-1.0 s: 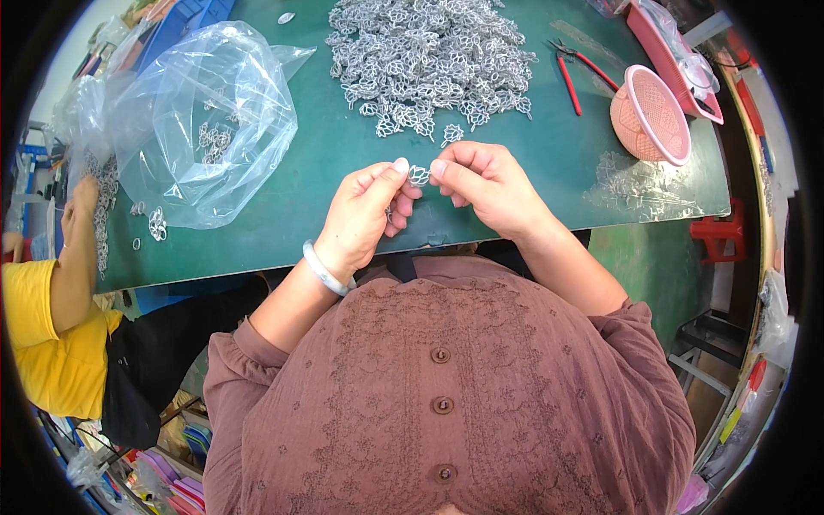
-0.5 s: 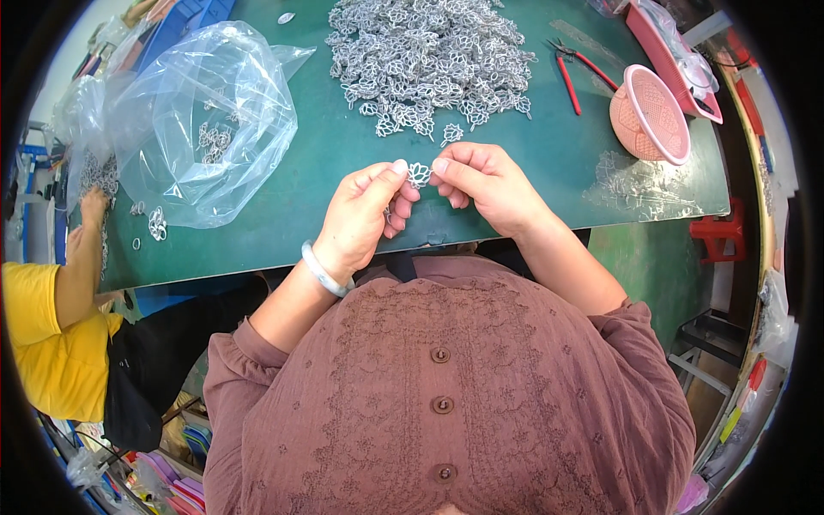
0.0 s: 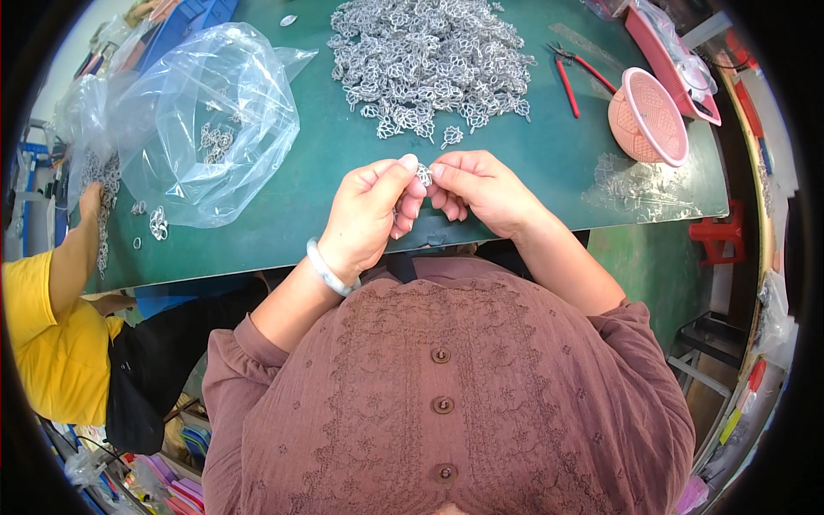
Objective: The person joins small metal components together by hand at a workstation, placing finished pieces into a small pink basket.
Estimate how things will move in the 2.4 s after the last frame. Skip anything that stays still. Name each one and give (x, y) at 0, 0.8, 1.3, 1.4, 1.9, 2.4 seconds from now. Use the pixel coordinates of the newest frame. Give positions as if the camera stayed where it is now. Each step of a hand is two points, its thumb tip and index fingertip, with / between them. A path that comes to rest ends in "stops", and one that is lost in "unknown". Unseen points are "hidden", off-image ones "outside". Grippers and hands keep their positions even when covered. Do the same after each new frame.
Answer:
left hand: (408, 158)/(416, 191) (404, 160)/(406, 185) (409, 165)/(411, 189) (408, 165)/(412, 187) (418, 187)/(417, 183) (416, 191)/(412, 183)
right hand: (432, 167)/(429, 191) (432, 179)/(433, 175) (433, 183)/(436, 179) (435, 182)/(437, 178) stops

